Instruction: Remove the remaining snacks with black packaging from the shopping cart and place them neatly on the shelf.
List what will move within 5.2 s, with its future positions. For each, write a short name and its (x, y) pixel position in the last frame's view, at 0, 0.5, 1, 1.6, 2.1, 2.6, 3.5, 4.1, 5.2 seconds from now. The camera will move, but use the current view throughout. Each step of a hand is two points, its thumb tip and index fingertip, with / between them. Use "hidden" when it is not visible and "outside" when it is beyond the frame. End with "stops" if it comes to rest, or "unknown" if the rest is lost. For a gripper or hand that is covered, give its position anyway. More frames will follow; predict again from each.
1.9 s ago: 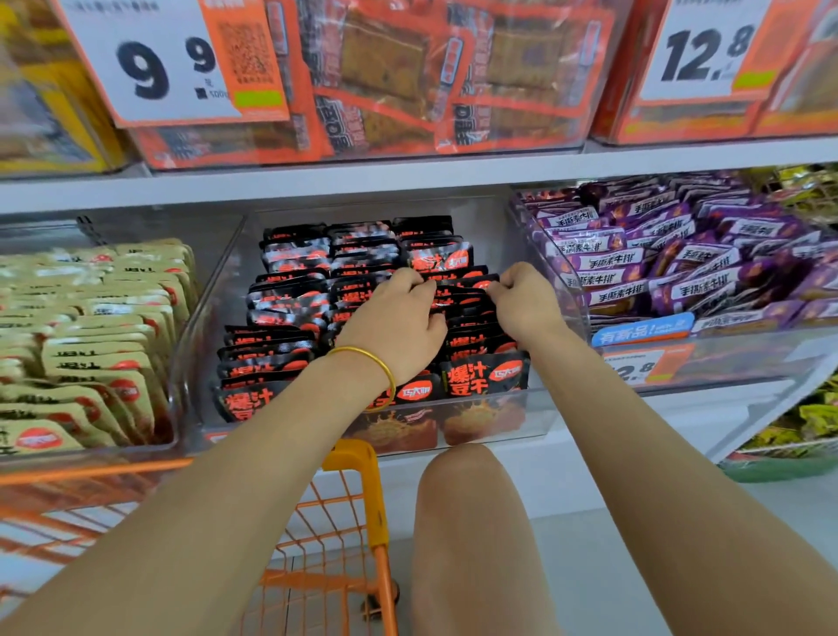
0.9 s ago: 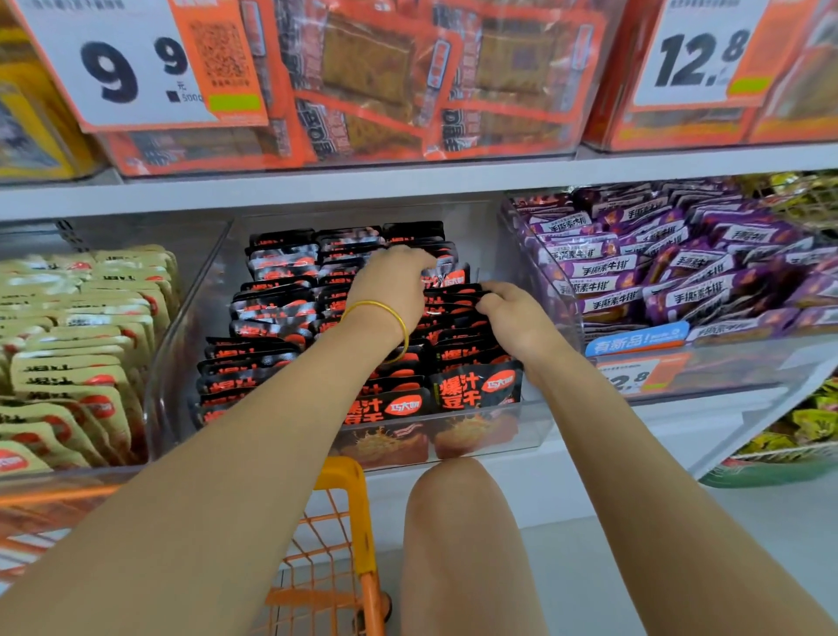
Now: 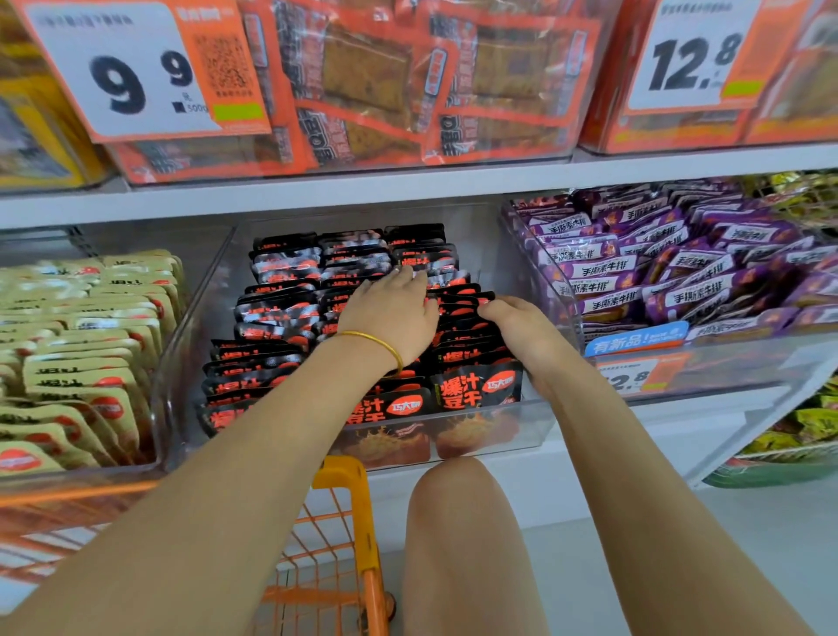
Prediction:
left hand: (431, 292)/(422, 260) (432, 307)/(414, 268) (430, 314)/(414, 275) (403, 318)/(394, 278) (400, 326)/(395, 290) (279, 321)/(272, 319) (304, 334)/(296, 299) (297, 324)/(279, 315) (298, 319)/(280, 290)
right hand: (478, 306)/(469, 309) (476, 308)/(470, 314) (478, 292)/(479, 312) (494, 307)/(495, 343) (501, 335)/(498, 362) (389, 308)/(384, 295) (322, 332)/(354, 325) (330, 331)/(358, 330) (321, 322)/(348, 305)

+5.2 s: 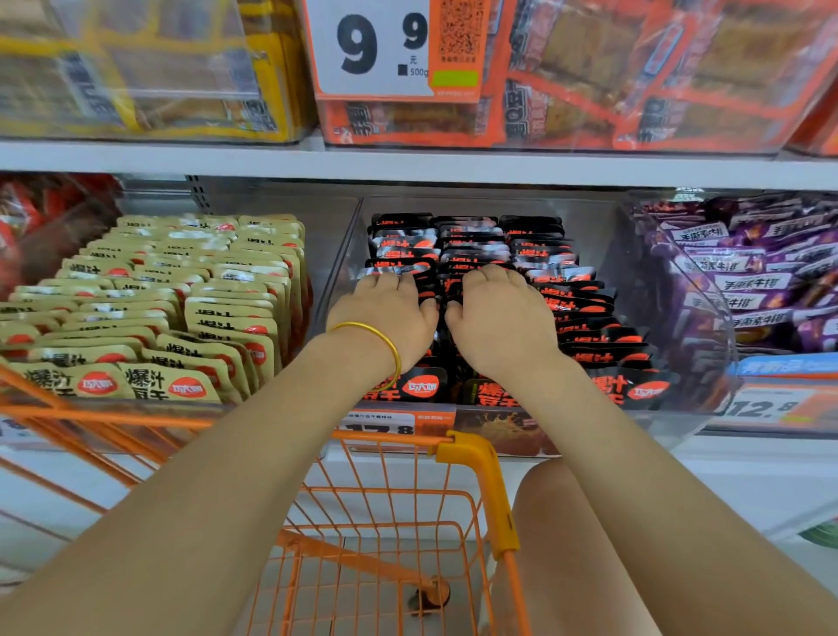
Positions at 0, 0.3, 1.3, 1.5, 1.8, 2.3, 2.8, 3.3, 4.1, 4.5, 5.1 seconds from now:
left hand: (427, 294)/(405, 265) (425, 298)/(408, 270) (429, 267)/(415, 252) (428, 272)/(416, 255) (431, 273)/(423, 244) (423, 257)/(412, 243) (424, 262)/(395, 251) (426, 275)/(413, 242) (431, 281)/(420, 250) (426, 310)/(418, 270) (431, 333)/(422, 285)
right hand: (451, 300)/(472, 287) (451, 298)/(472, 285) (450, 299)/(469, 283) (450, 299)/(471, 284) (449, 297)/(469, 285) (450, 298)/(470, 282) (451, 299)/(471, 284) (452, 299)/(470, 287) (463, 291)/(477, 264) (462, 314)/(482, 292) (503, 343)/(502, 312)

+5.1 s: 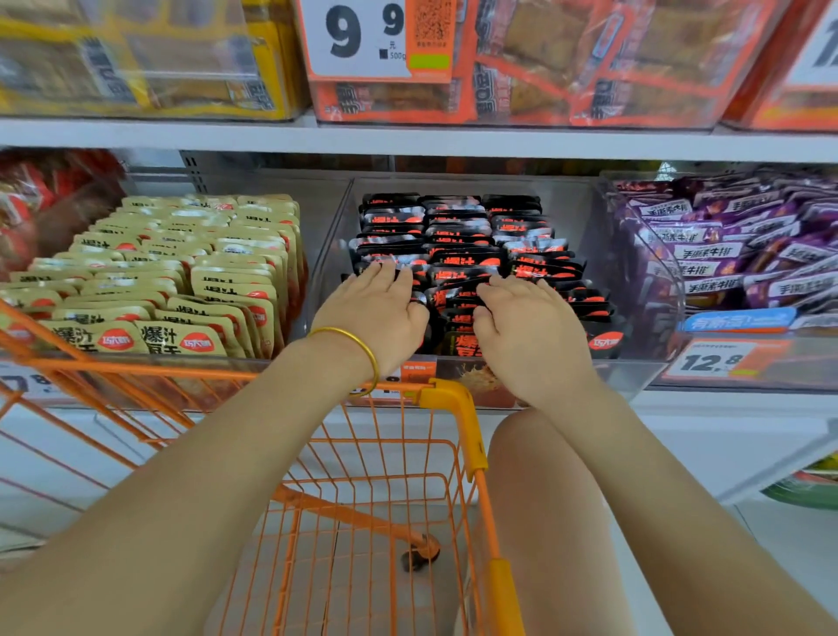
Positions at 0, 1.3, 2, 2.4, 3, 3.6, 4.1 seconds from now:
left hand: (415, 295)/(407, 254) (449, 274)/(447, 278) (496, 274)/(489, 251) (504, 281)/(492, 253) (540, 281)/(527, 247) (513, 263)/(502, 233) (460, 269)/(447, 243)
right hand: (479, 302)/(480, 278) (487, 303)/(484, 301) (540, 265)/(536, 257) (546, 275)/(542, 270) (568, 277)/(555, 281) (565, 260)/(576, 260) (568, 259)/(569, 261)

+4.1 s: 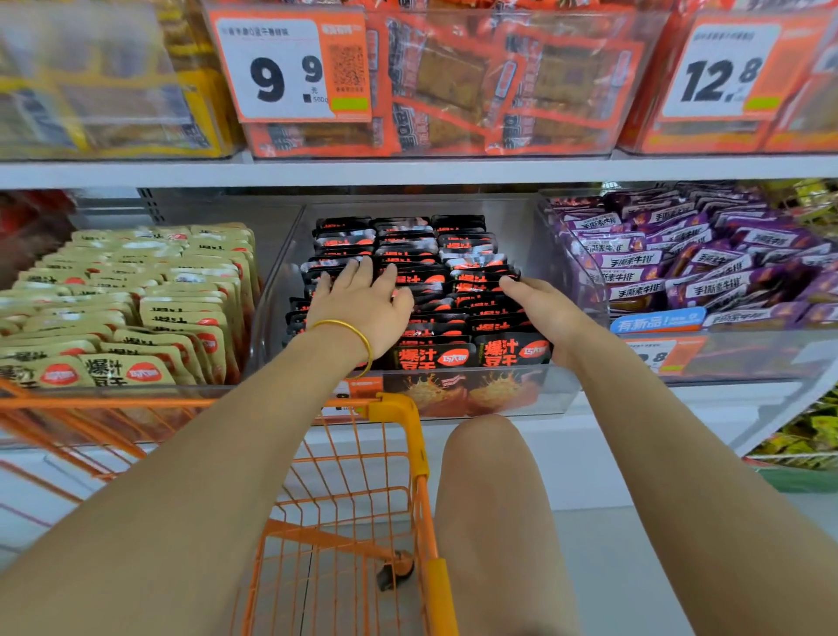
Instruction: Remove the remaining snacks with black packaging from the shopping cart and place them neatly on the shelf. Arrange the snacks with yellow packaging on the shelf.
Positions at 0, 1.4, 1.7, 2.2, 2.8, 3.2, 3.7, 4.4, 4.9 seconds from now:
clear bin of black snack packets: (422, 308) (428, 301) (424, 287) (425, 291) (443, 306) stops
left hand: (403, 288)/(393, 263) (375, 362)/(371, 359) (368, 338)/(367, 337) (374, 357)/(368, 349) (25, 335)/(43, 309) (115, 309)/(125, 282) (153, 309)/(162, 275) (144, 263)/(148, 235) (169, 243)/(170, 222)
right hand: (503, 273)/(508, 275) (468, 352)/(477, 356) (458, 338)/(465, 338) (462, 344)/(465, 345) (188, 304)/(182, 290) (206, 280)/(234, 309) (221, 267)/(176, 304) (221, 223)/(257, 249) (188, 242)/(214, 222)

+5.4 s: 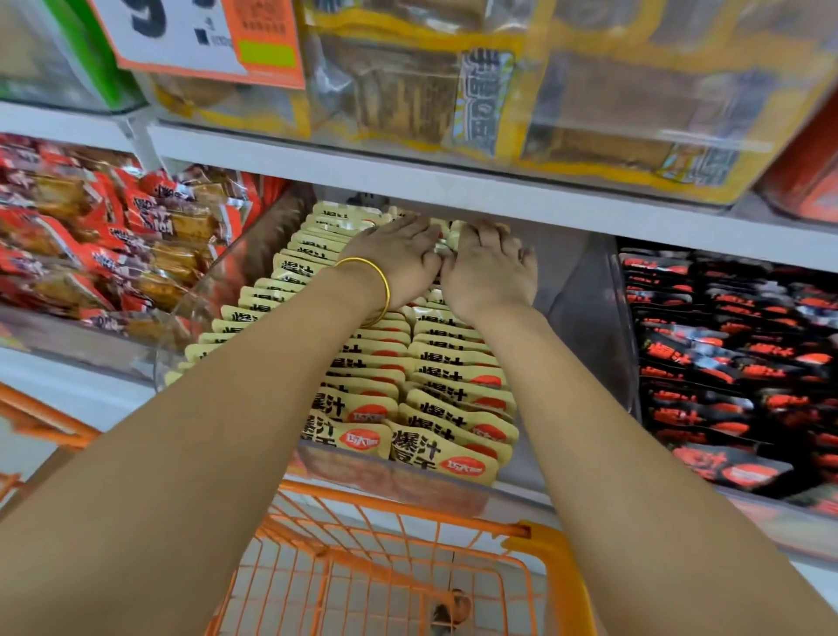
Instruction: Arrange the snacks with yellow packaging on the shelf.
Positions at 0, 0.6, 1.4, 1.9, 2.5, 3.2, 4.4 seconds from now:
left hand: (431, 246)/(434, 217) (331, 261)/(328, 226) (318, 286)/(312, 238) (314, 290)/(315, 252) (382, 284)/(378, 239) (306, 338)/(302, 284) (346, 470)/(361, 462)
right hand: (450, 248)/(466, 224) (371, 268)/(397, 232) (358, 296)/(389, 247) (409, 287)/(439, 244) (490, 260)/(507, 274) (494, 328)/(478, 359) (510, 528)/(538, 534)

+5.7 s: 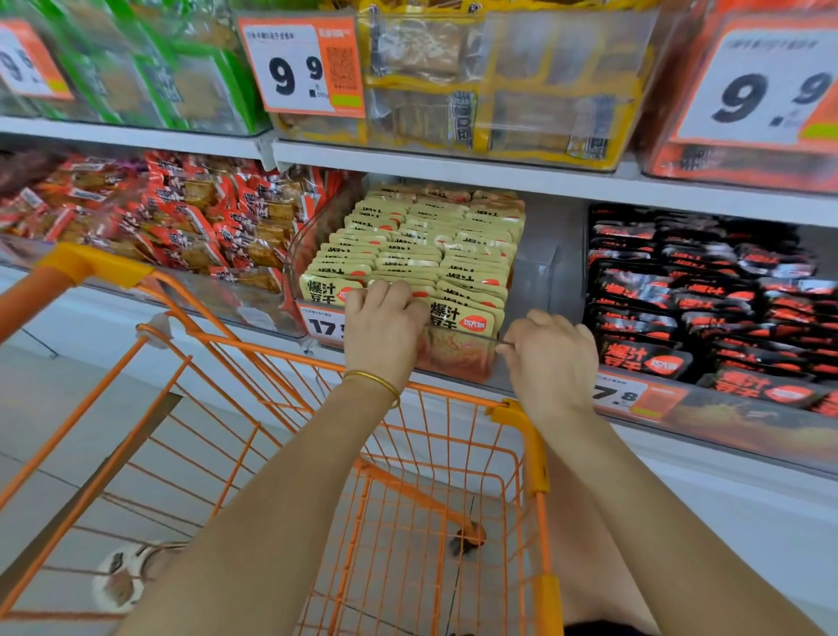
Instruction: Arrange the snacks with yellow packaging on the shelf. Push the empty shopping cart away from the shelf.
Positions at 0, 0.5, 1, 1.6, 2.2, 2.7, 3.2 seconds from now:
clear bin of yellow snack packets: (439, 275) (436, 276) (428, 300) (428, 300) (428, 300) (428, 300) hidden
orange shopping cart: (314, 459) (314, 459) (272, 474) (159, 483) (19, 472) outside outside
left hand: (399, 324)/(411, 323) (421, 356)/(417, 337) (485, 479)/(456, 428) (363, 489)/(346, 520) (171, 417)/(190, 447) (32, 416)/(46, 442) outside
right hand: (514, 369)/(519, 364) (522, 361)/(511, 346) (500, 406)/(472, 375) (347, 386)/(341, 363) (199, 349)/(197, 338) (97, 345)/(93, 335) (14, 302)/(13, 287)

